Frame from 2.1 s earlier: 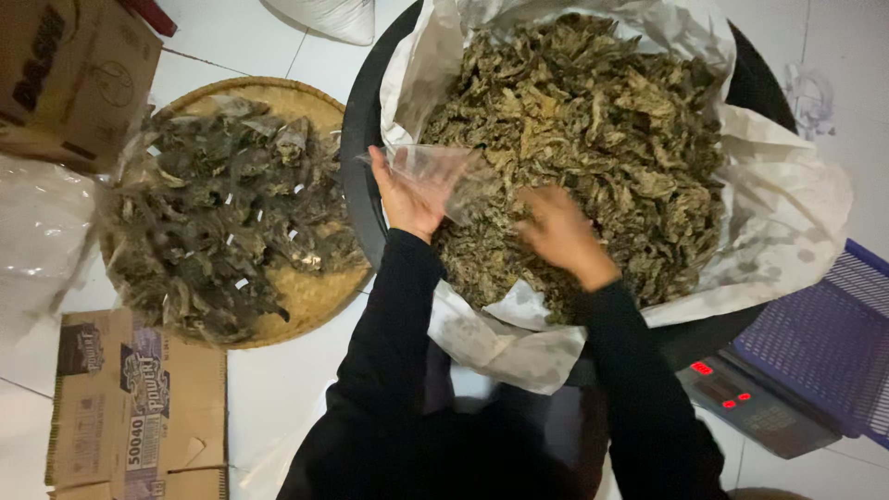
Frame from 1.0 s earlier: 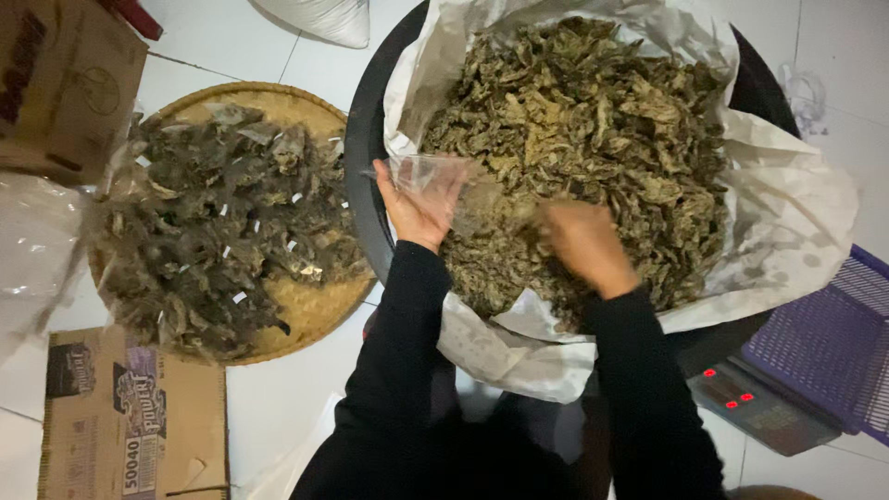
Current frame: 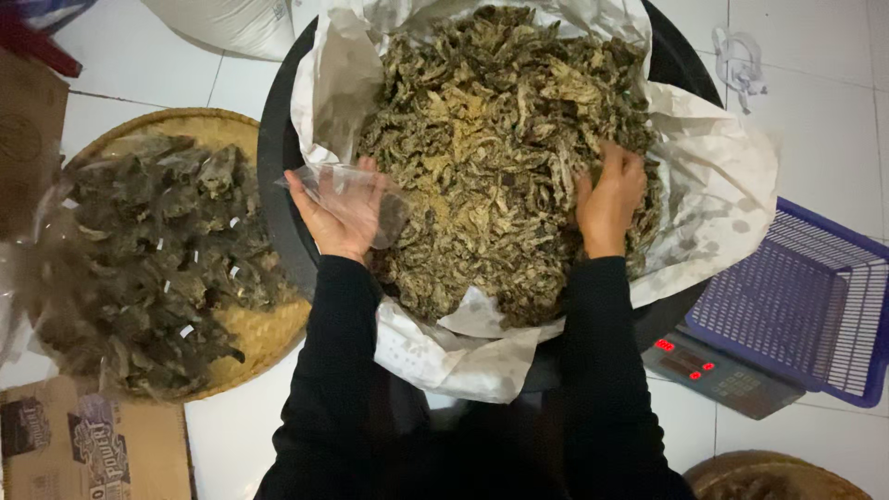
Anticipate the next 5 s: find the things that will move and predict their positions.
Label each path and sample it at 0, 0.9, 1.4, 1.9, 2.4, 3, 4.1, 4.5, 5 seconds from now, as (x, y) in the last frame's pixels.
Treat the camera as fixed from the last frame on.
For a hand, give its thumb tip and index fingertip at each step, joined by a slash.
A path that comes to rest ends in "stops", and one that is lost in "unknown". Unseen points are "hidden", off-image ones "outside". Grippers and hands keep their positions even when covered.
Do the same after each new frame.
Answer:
clear plastic bag with white label: (347, 201) (353, 200) (358, 198) (358, 199) (356, 199) (383, 187) (431, 232) (491, 256) (475, 270)
long fried leaf chip: hidden hidden hidden (602, 148) (594, 152) (551, 187) (460, 242) (493, 291) (457, 287)
left hand: (288, 179)/(329, 159) (290, 178)/(331, 162) (292, 178)/(333, 156) (291, 178)/(332, 159) (290, 177)/(329, 161) (315, 169)/(359, 157) (301, 207)/(368, 184) (430, 224)/(443, 207) (428, 203)/(438, 212)
right hand: (583, 174)/(606, 142) (580, 183)/(588, 164) (583, 176)/(591, 168) (599, 167)/(612, 153) (588, 164)/(600, 158) (551, 213)/(549, 191) (487, 260)/(470, 222) (530, 299)/(516, 269) (506, 322)/(472, 297)

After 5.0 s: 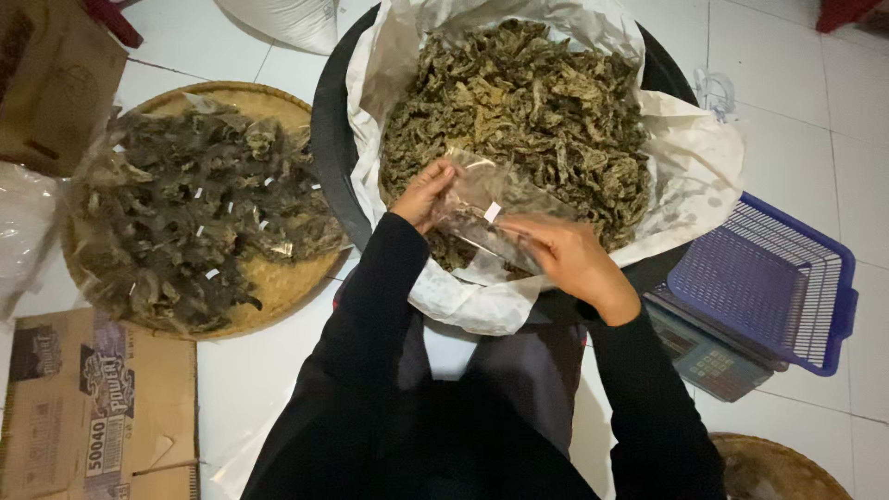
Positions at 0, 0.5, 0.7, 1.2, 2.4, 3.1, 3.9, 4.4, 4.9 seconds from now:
clear plastic bag with white label: (496, 211) (483, 197) (469, 161) (460, 148) (463, 146) (481, 159) (498, 180) (476, 152) (464, 133)
long fried leaf chip: (479, 225) (462, 213) (456, 186) (447, 175) (447, 172) hidden hidden hidden hidden
small fried leaf chip: hidden hidden hidden (560, 160) (573, 174) (587, 159) (522, 181) hidden hidden
left hand: (456, 160)/(463, 170) (433, 157)/(450, 162) (409, 143)/(430, 142) (395, 135)/(417, 132) (395, 139)/(416, 138) (411, 138)/(433, 139) (436, 154)/(453, 152) (419, 147)/(438, 139) (404, 145)/(418, 138)
right hand: (524, 244)/(498, 217) (537, 228)/(504, 207) (616, 145)/(608, 129) (558, 171)/(569, 162) (561, 182)/(575, 185) (592, 175)/(596, 155) (552, 184)/(543, 167) (558, 135)/(536, 109) (530, 196)/(535, 184)

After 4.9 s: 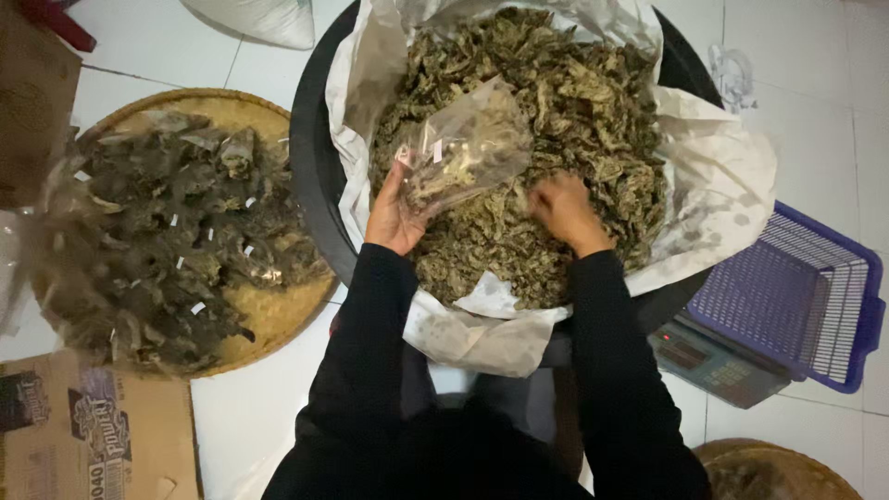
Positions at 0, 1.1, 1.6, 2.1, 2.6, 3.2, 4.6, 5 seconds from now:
clear plastic bag with white label: (461, 147) (455, 146) (472, 168) (489, 186) (490, 192) (474, 190) (445, 139) (451, 146)
left hand: (395, 166)/(410, 153) (387, 165)/(400, 148) (412, 166)/(420, 160) (428, 173)/(436, 166) (447, 188)/(444, 169) (437, 184)/(440, 162) (395, 170)/(396, 153) (398, 171)/(401, 158)
right hand: (535, 208)/(540, 195) (521, 193)/(507, 177) (604, 155)/(604, 144) (540, 185)/(541, 164) (518, 198)/(505, 172) (492, 208)/(469, 180) (552, 168)/(544, 148) (592, 156)/(581, 129)

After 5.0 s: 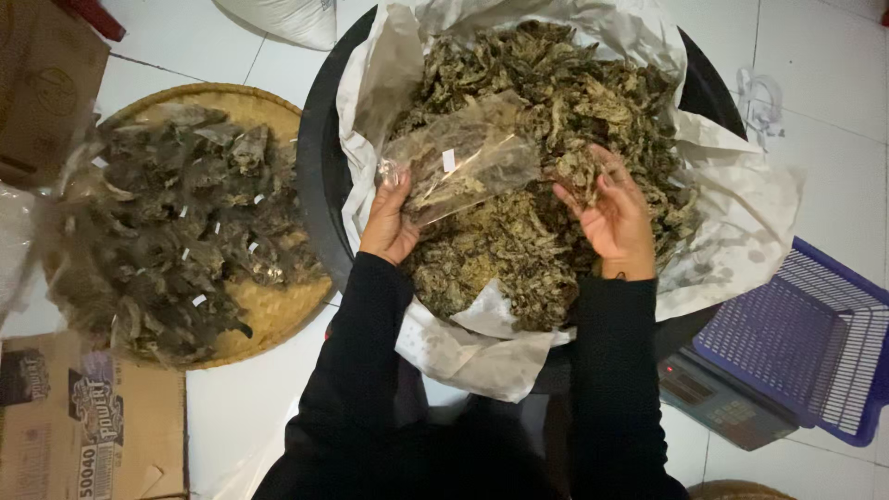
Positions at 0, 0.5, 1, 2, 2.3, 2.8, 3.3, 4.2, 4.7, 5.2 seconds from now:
clear plastic bag with white label: (460, 158) (459, 158) (460, 158) (461, 159) (461, 158) (460, 158) (459, 158) (454, 153) (454, 154) (475, 180)
thin fried leaf chip: hidden hidden hidden hidden hidden hidden hidden hidden (581, 170) (575, 187)
left hand: (404, 179)/(409, 167) (404, 178)/(407, 167) (405, 176)/(413, 166) (405, 177)/(411, 162) (404, 179)/(411, 165) (407, 178)/(413, 168) (403, 179)/(408, 168) (401, 178)/(402, 165) (402, 179)/(404, 165) (422, 186)/(426, 171)
right hand: (602, 179)/(593, 150) (605, 181)/(628, 167) (565, 209)/(593, 188) (589, 184)/(604, 150) (552, 183)/(549, 164) (549, 181)/(557, 172) (550, 178)/(563, 176) (567, 172)/(584, 183) (572, 172)/(586, 166) (607, 189)/(609, 181)

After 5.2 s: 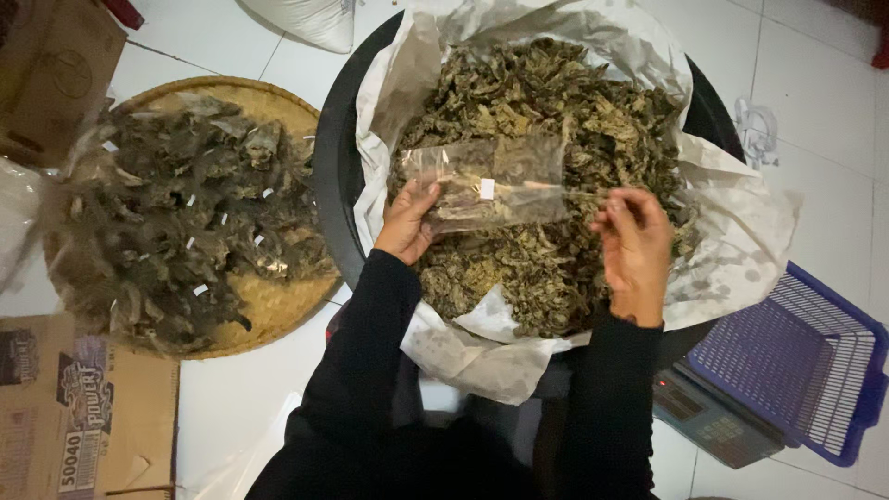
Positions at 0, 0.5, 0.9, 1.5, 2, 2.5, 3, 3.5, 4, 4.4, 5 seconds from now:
clear plastic bag with white label: (486, 186) (494, 223) (479, 214) (450, 144) (468, 155) (495, 205) (491, 221) (482, 220) (453, 154) (432, 151) (437, 145)
thin fried leaf chip: (583, 199) (520, 222) hidden hidden hidden hidden hidden hidden hidden hidden hidden
left hand: (434, 188)/(438, 175) (449, 201)/(456, 194) (450, 201)/(441, 184) (394, 175)/(399, 156) (408, 180)/(407, 162) (444, 200)/(447, 179) (451, 203)/(437, 187) (433, 192)/(447, 189) (390, 172)/(418, 164) (379, 174)/(402, 166) (381, 176)/(401, 170)
right hand: (615, 202)/(617, 195) (552, 228)/(543, 202) (511, 222)/(505, 205) (505, 187)/(508, 167) (531, 183)/(537, 172) (599, 217)/(610, 220) (526, 236)/(524, 209) (515, 249)/(484, 214) (569, 212)/(570, 197) (498, 269)/(499, 231) (458, 298)/(430, 262)

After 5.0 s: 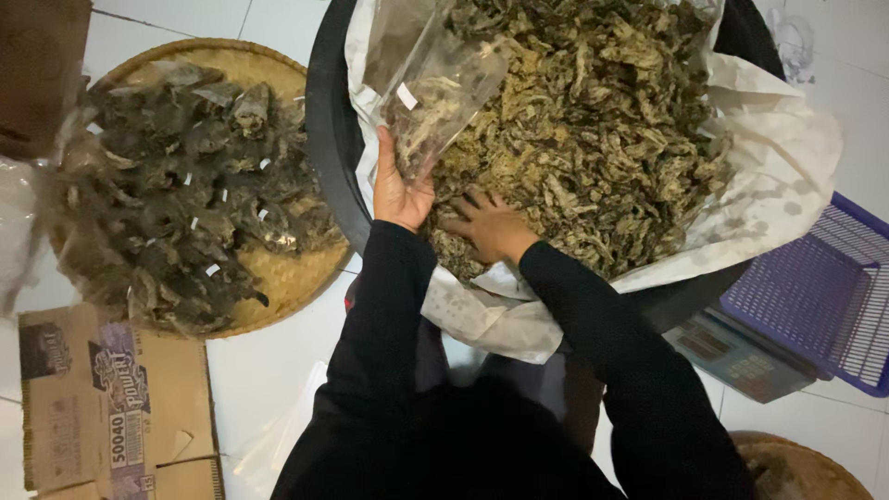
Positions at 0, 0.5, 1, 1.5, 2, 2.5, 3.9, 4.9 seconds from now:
clear plastic bag with white label: (439, 93) (446, 94) (477, 116) (489, 163) (435, 94) (451, 94) (502, 148) (507, 159)
left hand: (381, 134)/(402, 125) (382, 132)/(405, 119) (419, 136)/(419, 122) (443, 149)/(446, 132) (379, 135)/(400, 119) (388, 132)/(402, 119) (454, 149)/(442, 130) (457, 148)/(456, 133)
right hand: (474, 257)/(442, 222) (497, 186)/(491, 167) (611, 128)/(611, 119) (516, 173)/(509, 161) (506, 144)/(505, 132) (521, 159)/(524, 150) (574, 135)/(576, 126) (563, 150)/(561, 133)

